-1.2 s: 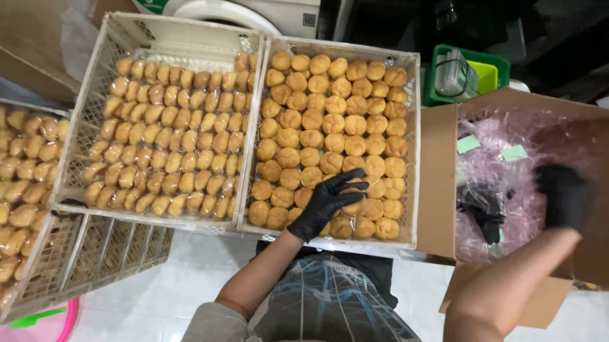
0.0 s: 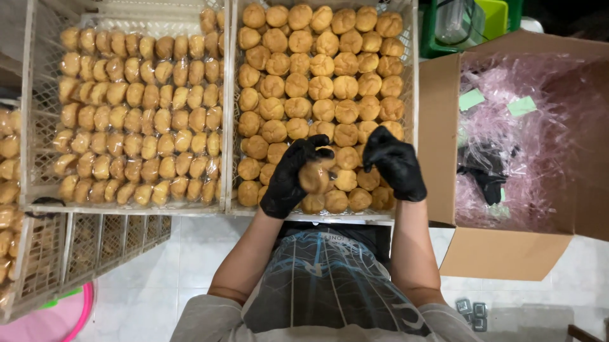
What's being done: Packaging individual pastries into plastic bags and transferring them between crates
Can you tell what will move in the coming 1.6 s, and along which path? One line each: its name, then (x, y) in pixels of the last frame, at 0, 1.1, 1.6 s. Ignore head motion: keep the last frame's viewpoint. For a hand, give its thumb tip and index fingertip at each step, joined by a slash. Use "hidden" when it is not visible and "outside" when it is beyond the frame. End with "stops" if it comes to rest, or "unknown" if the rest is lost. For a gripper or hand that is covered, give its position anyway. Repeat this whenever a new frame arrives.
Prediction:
golden pastry in clear plastic bag: (315, 177) (347, 175) outside
left hand: (317, 147)/(327, 140) (335, 162)/(343, 147) outside
right hand: (364, 153)/(357, 146) (382, 160)/(366, 160) (391, 150)/(379, 146)

